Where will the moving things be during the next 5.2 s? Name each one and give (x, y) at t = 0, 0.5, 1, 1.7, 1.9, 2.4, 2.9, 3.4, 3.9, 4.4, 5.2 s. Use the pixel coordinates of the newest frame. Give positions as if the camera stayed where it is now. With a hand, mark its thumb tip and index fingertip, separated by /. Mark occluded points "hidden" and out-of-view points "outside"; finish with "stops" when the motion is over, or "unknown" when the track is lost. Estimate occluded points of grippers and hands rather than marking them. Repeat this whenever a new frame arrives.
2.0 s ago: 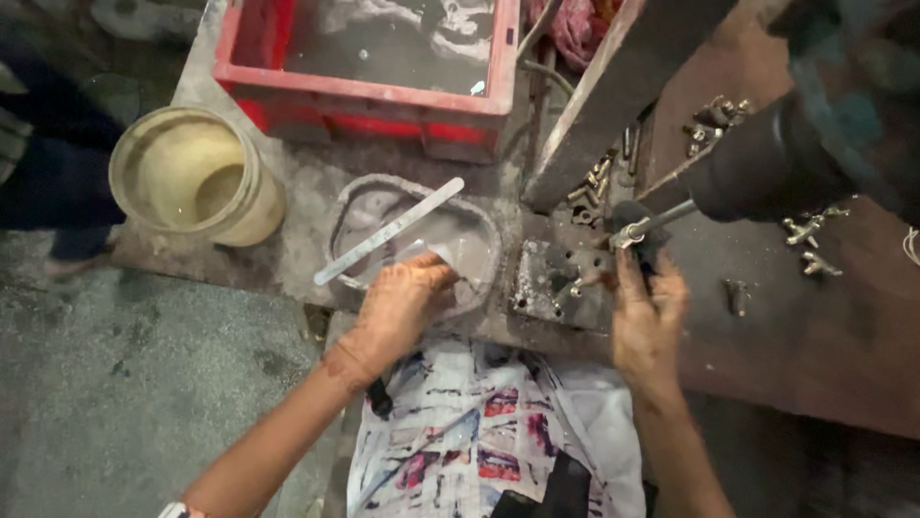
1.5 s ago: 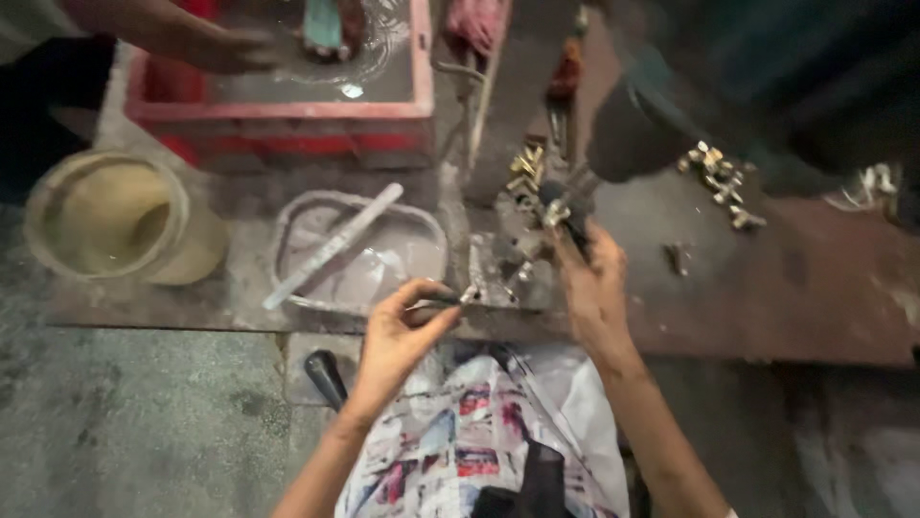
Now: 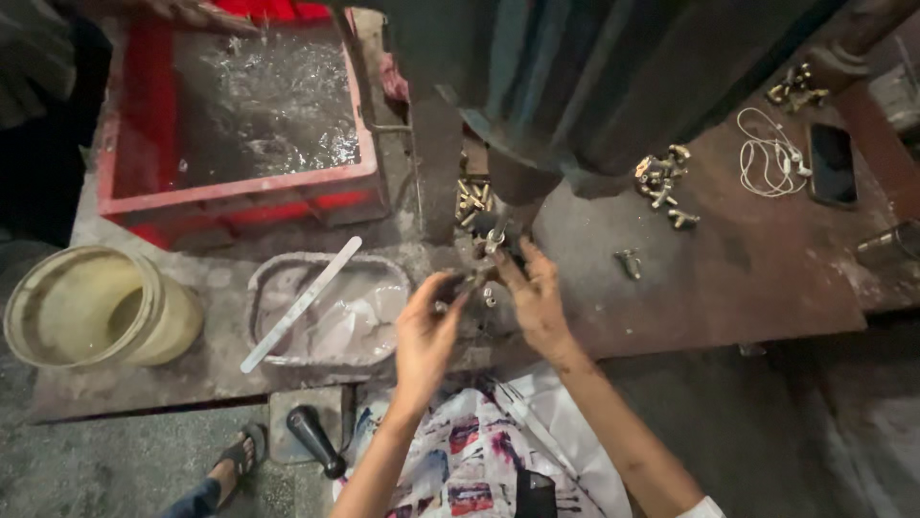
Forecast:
black holder tool: (503, 239) (505, 233) (513, 269) (507, 262) (508, 240) (498, 226) (488, 211) (487, 212) (498, 236) (486, 224) (492, 226)
brass T-shaped valve: (493, 239) (497, 241) (494, 259) hidden hidden hidden hidden hidden hidden hidden hidden
brass T-shaped valve: (489, 296) (489, 296) (490, 283) (491, 263) (494, 237) (486, 234) (479, 230) (471, 226) (484, 231) stops
brass T-shaped valve: (628, 262) (628, 262) (628, 262) (628, 262) (628, 262) (628, 252) (548, 312) (507, 301) (477, 294) stops
small brass valve plug: (471, 279) (449, 247) hidden hidden hidden hidden hidden hidden hidden hidden hidden
left hand: (465, 299)/(461, 279) (450, 283)/(422, 246) (479, 292)/(476, 266) (491, 284)/(485, 255) (484, 255)/(481, 224) (632, 264)/(624, 249) (527, 335)/(524, 304) (474, 312)/(487, 288) (507, 356)/(515, 323) (363, 336)/(375, 316) (408, 338)/(408, 322)
right hand: (496, 252)/(488, 241) (504, 258)/(493, 245) (510, 303)/(511, 284) (505, 286)/(497, 264) (496, 256)/(490, 238) (492, 264)/(483, 250) (502, 243)/(484, 237) (497, 237)/(479, 219) (494, 239)/(486, 221) (486, 247)/(477, 229) (484, 247)/(476, 240)

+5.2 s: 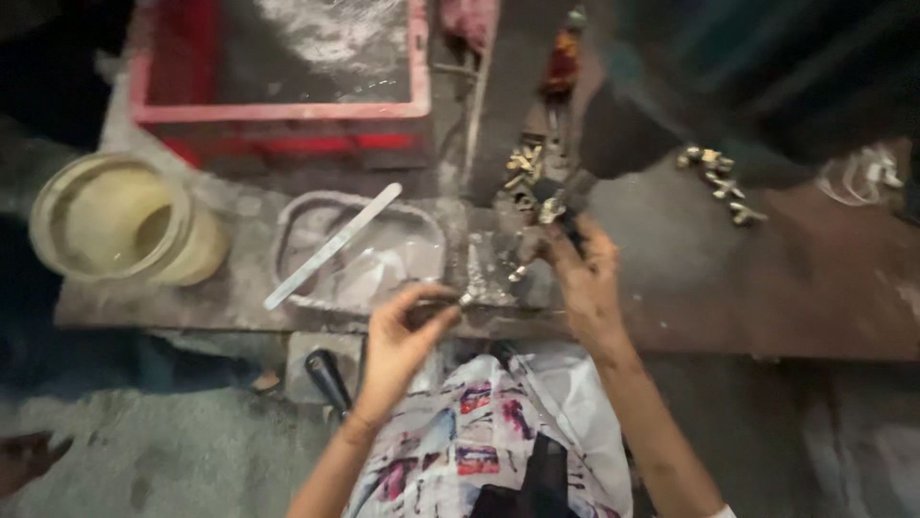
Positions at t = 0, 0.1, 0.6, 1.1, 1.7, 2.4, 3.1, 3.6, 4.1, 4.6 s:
black holder tool: (561, 209) (551, 212) (559, 212) (561, 221) (562, 213) (551, 274) (555, 265) (567, 218) (568, 244) (568, 209)
brass T-shaped valve: (517, 272) (517, 272) (517, 272) (517, 272) (517, 272) hidden hidden (549, 212) (529, 238) (526, 215)
small brass valve plug: (466, 298) (490, 306) (505, 284) (519, 261) (481, 291) hidden hidden hidden hidden hidden
left hand: (452, 314)/(454, 297) (480, 320)/(477, 304) (502, 314)/(494, 292) (509, 276)/(513, 251) (493, 306)/(482, 274) (531, 283)/(538, 262) (548, 297)/(543, 262) (544, 240)/(521, 194) (557, 310)/(577, 272) (650, 188)/(650, 177)
right hand: (548, 230)/(540, 221) (548, 230)/(540, 218) (552, 229)/(542, 213) (555, 234)/(548, 221) (553, 235)/(542, 222) (549, 301)/(546, 271) (552, 288)/(567, 260) (552, 242)/(547, 229) (554, 236)/(547, 224) (558, 238)/(556, 209)

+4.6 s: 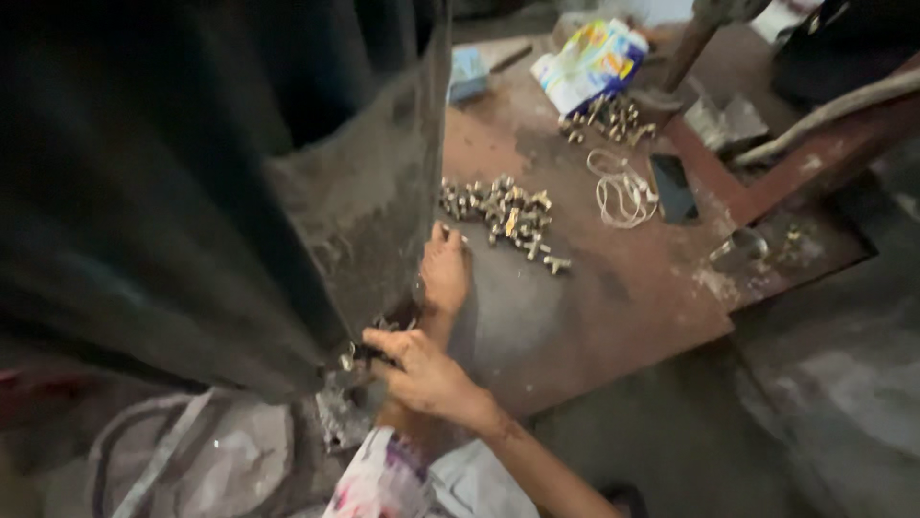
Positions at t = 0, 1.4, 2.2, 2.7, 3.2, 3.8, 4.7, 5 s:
black holder tool: (371, 342) (343, 353) (337, 353) (339, 353) (343, 359) (356, 355) (366, 358) (378, 382)
brass T-shaped valve: (349, 355) (327, 366) (339, 359) (340, 357) (338, 364) (347, 358) (353, 357) (362, 388)
small brass valve plug: hidden hidden hidden (232, 506) (338, 465) hidden hidden hidden
left hand: (468, 271)/(465, 260) (448, 430)/(451, 407) outside/(256, 492) (225, 513)/(227, 493) (342, 493)/(331, 481) (334, 434)/(333, 407) (285, 435)/(284, 397) (325, 431)/(317, 404)
right hand: (369, 376)/(361, 346) (349, 375)/(325, 363) (339, 379)/(329, 366) (341, 378)/(334, 361) (342, 378)/(332, 364) (351, 379)/(343, 367) (373, 380)/(364, 361) (377, 420)/(373, 400)

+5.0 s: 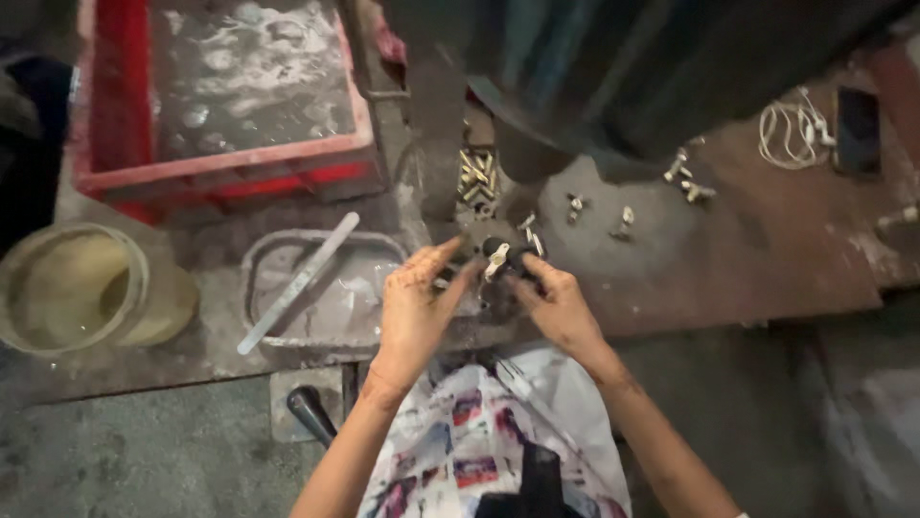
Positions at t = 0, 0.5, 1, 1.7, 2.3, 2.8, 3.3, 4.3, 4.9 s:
black holder tool: (513, 259) (512, 282) (512, 234) (509, 233) (514, 210) (509, 227) (505, 217) stops
brass T-shaped valve: (487, 273) (493, 252) (499, 229) (484, 239) (496, 219) (489, 220) (502, 223) (496, 223) (492, 222)
brass T-shaped valve: (575, 207) (575, 207) (575, 207) (559, 342) (497, 265) (487, 286) stops
small brass valve plug: hidden hidden hidden hidden (562, 278) hidden hidden (443, 322) (442, 311)
left hand: (469, 284)/(464, 259) (425, 306)/(424, 272) (483, 261)/(479, 233) (545, 352)/(549, 333) (496, 318)/(499, 284) (539, 349)/(538, 339) (371, 331)/(377, 316) (429, 340)/(428, 326) (468, 306)/(459, 285)
right hand: (507, 292)/(503, 275) (514, 304)/(503, 279) (500, 251)/(494, 237) (505, 246)/(492, 239) (516, 233)/(493, 218) (498, 232)/(489, 215) (503, 236)/(495, 221) (496, 245)/(488, 233) (498, 240)/(488, 228)

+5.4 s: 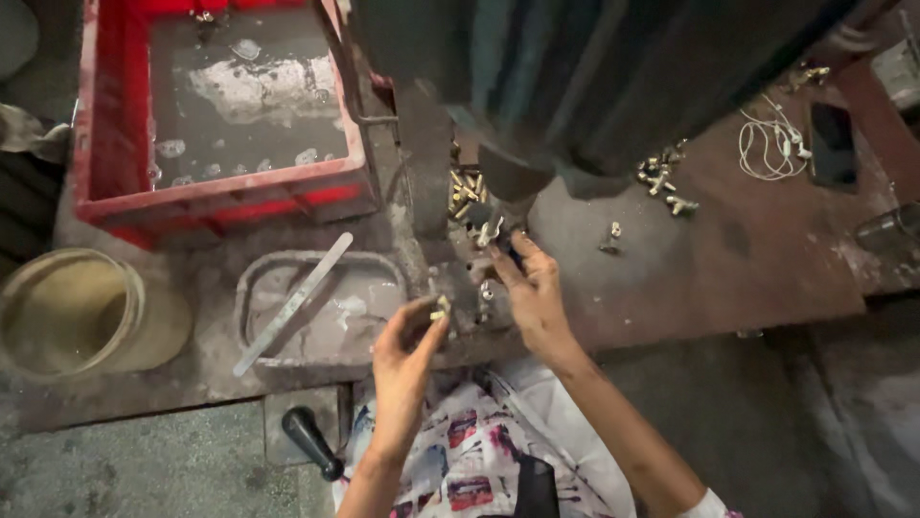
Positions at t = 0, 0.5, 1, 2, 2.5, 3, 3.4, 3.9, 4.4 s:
black holder tool: (497, 230) (502, 232) (513, 275) (510, 243) (510, 238) (509, 232) (503, 224) stops
brass T-shaped valve: (489, 232) (494, 233) (496, 274) hidden hidden hidden hidden hidden hidden
brass T-shaped valve: (484, 294) (484, 294) (489, 276) (499, 236) (494, 238) (490, 239) (491, 230) stops
brass T-shaped valve: (612, 239) (612, 239) (612, 239) (612, 239) (629, 234) (553, 320) (518, 312) (484, 304) (484, 304)
small brass valve plug: (440, 308) (442, 264) hidden hidden hidden hidden hidden hidden hidden
small brass valve plug: hidden hidden hidden hidden hidden hidden (554, 275) (516, 267) hidden
left hand: (443, 321)/(437, 298) (450, 289)/(428, 250) (471, 300)/(468, 279) (483, 264)/(478, 237) (638, 237)/(623, 230) (533, 342)/(542, 311) (482, 318)/(489, 292) (538, 298)/(535, 288) (556, 300)/(561, 278)
right hand: (495, 246)/(485, 238) (501, 252)/(489, 238) (507, 299)/(504, 281) (500, 255)/(494, 238) (486, 256)/(483, 240) (501, 253)/(481, 243) (503, 245)/(482, 233) (499, 244)/(481, 234) (498, 251)/(485, 243)

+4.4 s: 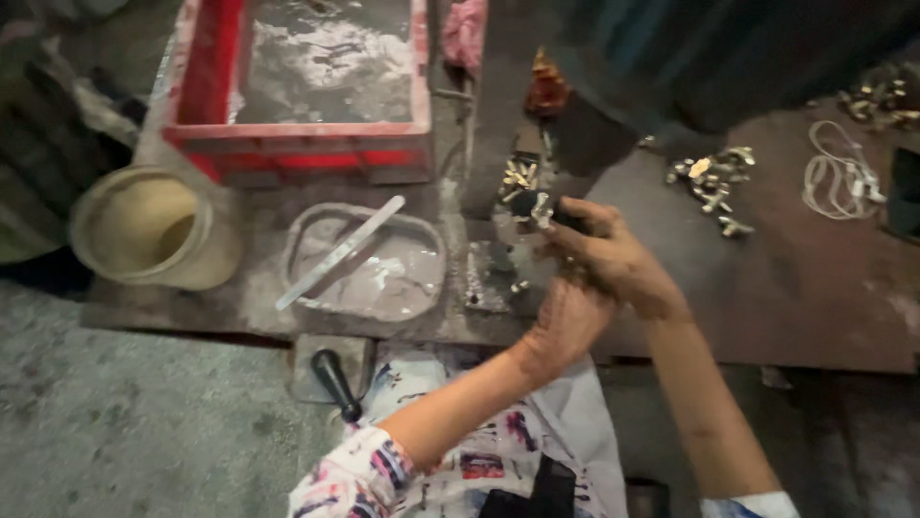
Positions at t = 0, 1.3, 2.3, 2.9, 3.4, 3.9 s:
black holder tool: (552, 211) (536, 212) (548, 223) (547, 219) (544, 237) (558, 238)
brass T-shaped valve: (542, 211) (519, 209) (537, 215) (539, 220) (540, 225) hidden
left hand: (590, 300)/(599, 279) (400, 303)/(411, 295) (483, 310)/(480, 280) (480, 303)/(473, 280) (523, 267)/(554, 228) (521, 252)/(530, 213)
right hand: (549, 233)/(536, 226) (533, 228)/(525, 213) (535, 236)/(525, 222) (541, 239)/(531, 230) (542, 255)/(536, 232) (548, 249)/(536, 238)

